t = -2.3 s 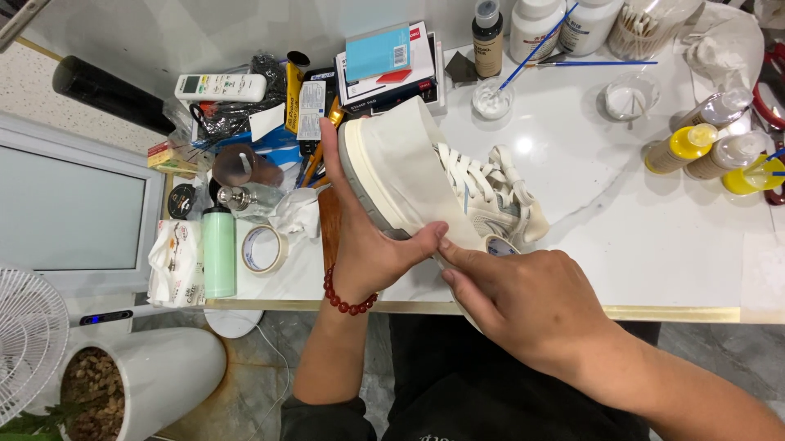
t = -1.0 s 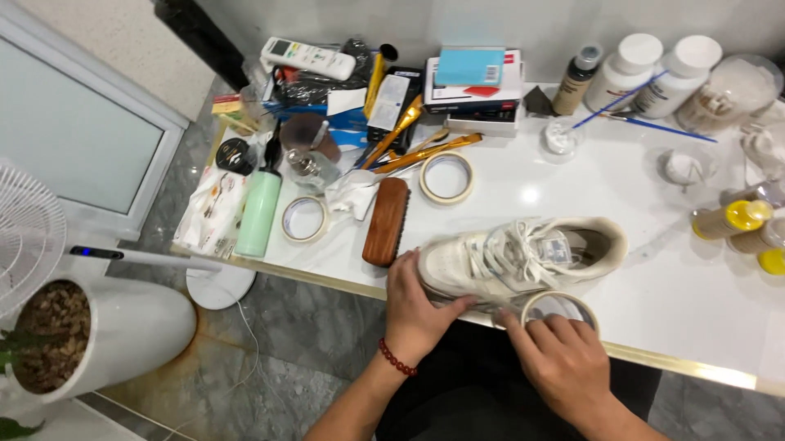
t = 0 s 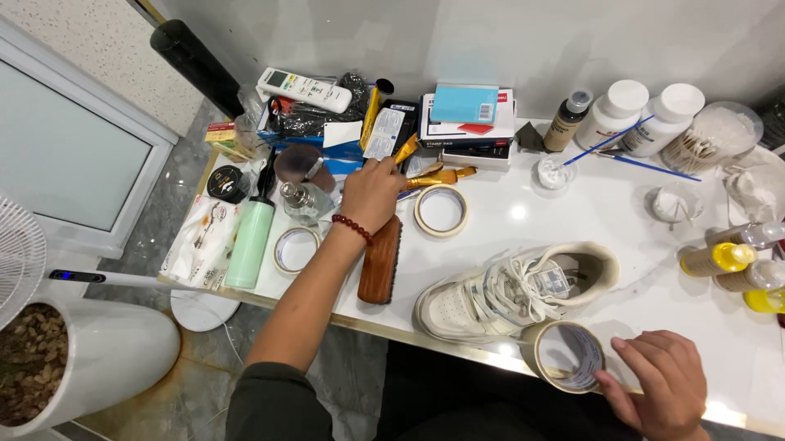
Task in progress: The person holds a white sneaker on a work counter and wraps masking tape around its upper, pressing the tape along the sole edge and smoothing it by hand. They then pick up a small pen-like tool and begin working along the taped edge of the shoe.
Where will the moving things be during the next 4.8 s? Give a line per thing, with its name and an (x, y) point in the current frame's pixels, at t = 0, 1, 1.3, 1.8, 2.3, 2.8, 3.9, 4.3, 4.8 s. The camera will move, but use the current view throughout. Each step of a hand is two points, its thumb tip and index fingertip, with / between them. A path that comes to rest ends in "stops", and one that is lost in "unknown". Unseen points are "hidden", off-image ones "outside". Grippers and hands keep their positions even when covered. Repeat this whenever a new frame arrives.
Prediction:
white sneaker: (515, 292) (515, 292) (515, 292) (515, 292) (515, 292) (527, 289) (532, 280) stops
silver craft knife: hidden (526, 236) (531, 259) (586, 278) (634, 418) (547, 400) (553, 369) (546, 362) (561, 363)
left hand: (393, 188)/(401, 186) (515, 230)/(517, 225) (488, 228)/(513, 226) (400, 170)/(394, 161) (459, 296)/(453, 261) (489, 329)/(479, 279) (570, 415)/(562, 382) (578, 397)/(567, 386) (576, 387)/(568, 383)
right hand: (596, 363)/(621, 340) (536, 261)/(538, 236) (549, 284)/(548, 262) (602, 324)/(600, 300) (650, 428)/(645, 414) (544, 410)/(545, 397) (555, 389)/(555, 369) (549, 388)/(546, 364) (564, 392)/(558, 364)

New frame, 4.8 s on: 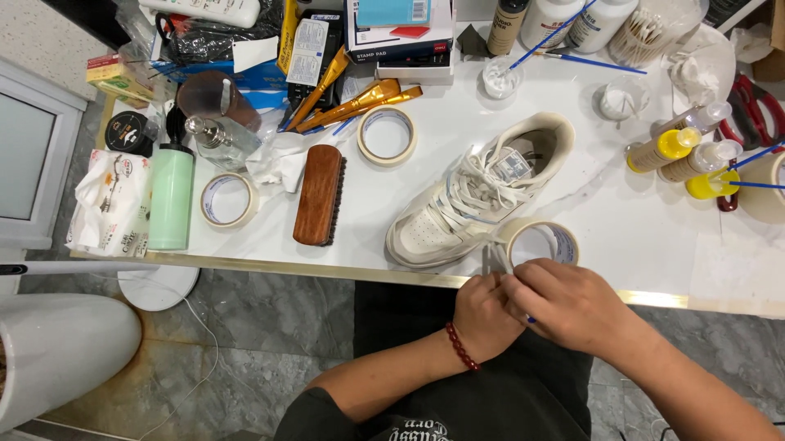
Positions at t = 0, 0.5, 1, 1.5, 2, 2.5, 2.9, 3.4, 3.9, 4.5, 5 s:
white sneaker: (481, 196) (495, 185) (496, 189) (492, 187) (492, 186) (467, 195) (470, 196) (469, 199) (477, 174) (464, 153) (443, 179)
wide masking tape roll: (540, 249) (540, 249) (540, 249) (543, 244) (601, 237) (627, 140) (559, 84) (564, 77) stops
silver craft knife: (513, 277) (526, 278) (518, 272) (585, 265) (625, 248) (668, 149) (587, 61) (596, 48) (621, 188) (642, 183) (642, 183)
left hand: (531, 299)/(523, 297) (476, 244)/(464, 176) (471, 254)/(458, 169) (461, 243)/(442, 175) (460, 245)/(443, 173) (430, 252)/(379, 184) (418, 250)/(384, 164) (423, 254)/(377, 175) (424, 231)/(373, 154) (395, 166)/(354, 129) (381, 165)/(328, 110)
right hand: (517, 304)/(510, 278) (524, 294)/(519, 278) (520, 298)/(518, 284) (534, 282)/(540, 273) (568, 268)/(586, 263) (587, 179)/(612, 179) (554, 108)/(570, 98) (568, 109)/(570, 97) (579, 230)/(601, 199) (519, 215)/(544, 176) (452, 245)/(460, 228)

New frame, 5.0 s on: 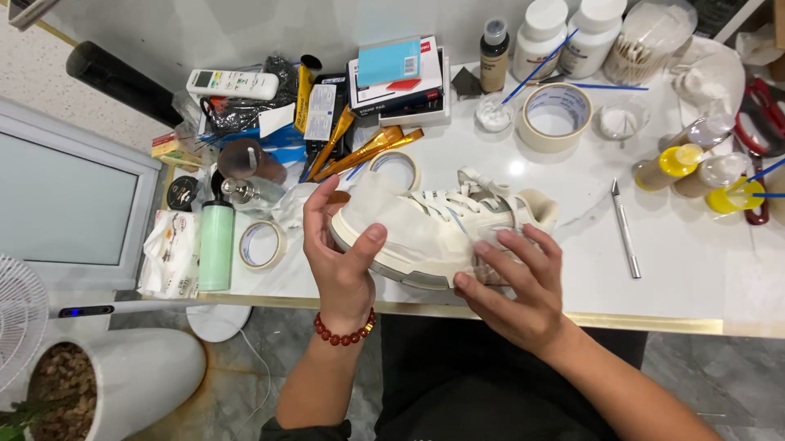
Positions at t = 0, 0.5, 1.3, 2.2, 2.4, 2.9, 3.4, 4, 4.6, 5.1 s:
white sneaker: (439, 233) (465, 250) (479, 237) (466, 251) (466, 261) (469, 268) (468, 270) (468, 278) (466, 288) (459, 292)
left hand: (379, 228)/(337, 180) (407, 194)/(385, 154) (458, 261)/(401, 173) (465, 298)/(387, 204) (461, 306)/(381, 214) (440, 288)/(388, 215) (435, 289)/(400, 216) (427, 280)/(417, 209) (425, 274)/(420, 218) (408, 254)/(419, 210)
right hand: (454, 292)/(456, 278) (495, 290)/(510, 202) (504, 280)/(549, 199) (485, 324)/(471, 311) (482, 336)/(468, 325) (471, 342)/(465, 335) (469, 344)/(463, 340) (472, 347)/(465, 344) (475, 353)/(468, 349) (472, 358)/(473, 351)

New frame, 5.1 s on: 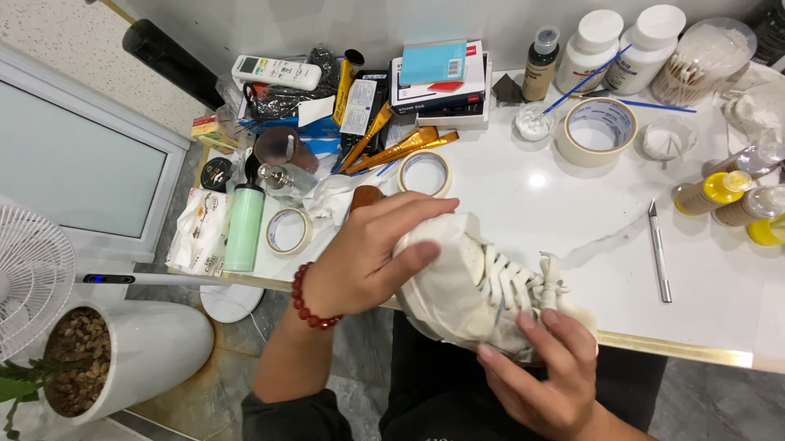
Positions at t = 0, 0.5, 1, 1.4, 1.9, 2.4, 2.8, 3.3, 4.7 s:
white sneaker: (485, 292) (453, 307) (450, 318) (447, 316) (451, 322) (488, 349) (493, 361) (497, 369) (509, 333)
left hand: (438, 248)/(452, 205) (421, 309)/(419, 246) (416, 296)/(430, 263) (432, 337)/(424, 265) (339, 271)/(387, 251) (433, 295)/(454, 284) (464, 335)/(459, 301) (442, 330)/(452, 300) (473, 432)/(439, 361)
right hand: (489, 359)/(492, 352) (474, 365)/(517, 298) (476, 364)/(507, 313) (468, 364)/(491, 322) (483, 385)/(506, 360) (500, 330)/(493, 290) (510, 341)/(499, 310) (518, 366)/(513, 317) (539, 370)/(565, 362)

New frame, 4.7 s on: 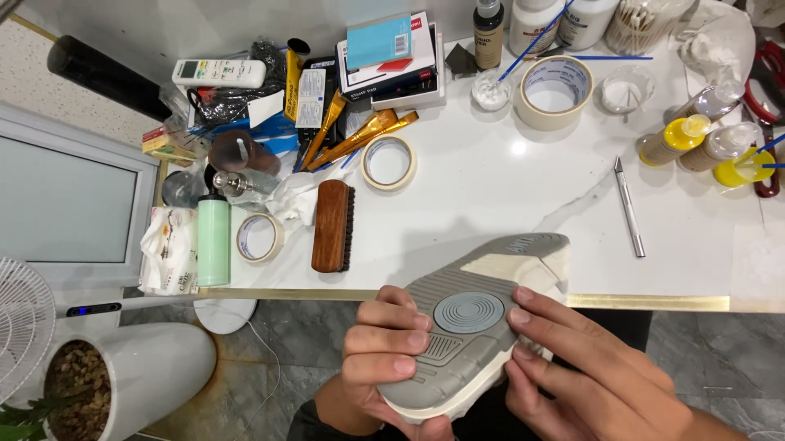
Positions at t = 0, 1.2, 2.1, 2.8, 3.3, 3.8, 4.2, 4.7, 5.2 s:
white sneaker: (472, 321) (460, 299) (479, 337) (475, 351) (478, 351) (468, 345) (467, 350) (465, 343) (468, 352)
left hand: (445, 427)/(404, 361) (422, 356)/(391, 312) (396, 284)/(405, 253) (411, 289)/(419, 260) (410, 283)/(419, 258) (414, 282)/(421, 260) (403, 286)/(416, 261) (408, 292)/(419, 267) (422, 320)/(419, 284)
right hand: (505, 354)/(527, 345) (489, 310)/(511, 304) (492, 324)/(496, 281) (481, 351)/(485, 296) (506, 349)/(493, 312) (488, 401)/(473, 354) (505, 403)/(493, 349) (482, 394)/(483, 344) (488, 336)/(501, 296)

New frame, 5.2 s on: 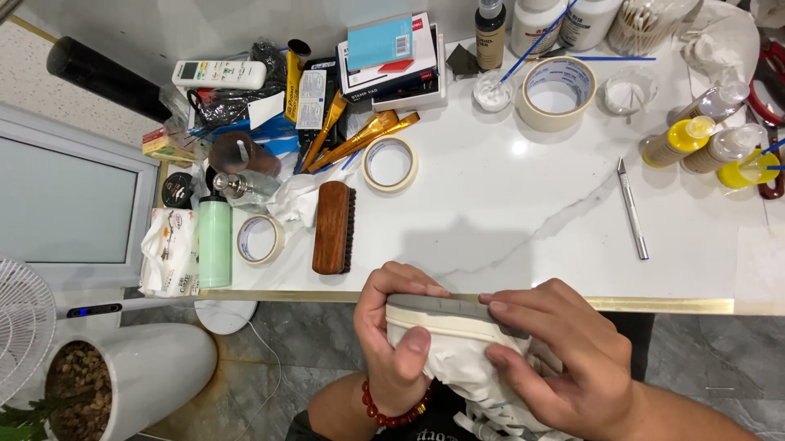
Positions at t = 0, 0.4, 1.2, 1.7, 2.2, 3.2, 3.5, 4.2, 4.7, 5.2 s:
white sneaker: (469, 358) (473, 366) (489, 359) (482, 331) (480, 327) (478, 329) (489, 337) (488, 339) (487, 349) (481, 327)
silver craft knife: (632, 209) (632, 209) (632, 209) (632, 209) (632, 209) (632, 209) (632, 209) (632, 209) (627, 202) (619, 246)
left hand: (422, 326)/(419, 289) (431, 332)/(425, 296) (410, 271)/(427, 253) (477, 321)/(423, 228) (467, 323)/(429, 222) (479, 312)/(441, 227) (438, 282)/(443, 219) (431, 263)/(457, 213) (402, 284)/(468, 249) (427, 314)/(480, 249)
right hand: (489, 342)/(501, 301) (491, 339)/(504, 308) (509, 348)/(491, 268) (507, 344)/(487, 266) (493, 349)/(484, 269) (496, 342)/(488, 265) (527, 315)/(494, 277) (539, 305)/(494, 272) (618, 217)/(636, 201) (630, 250)/(607, 238)

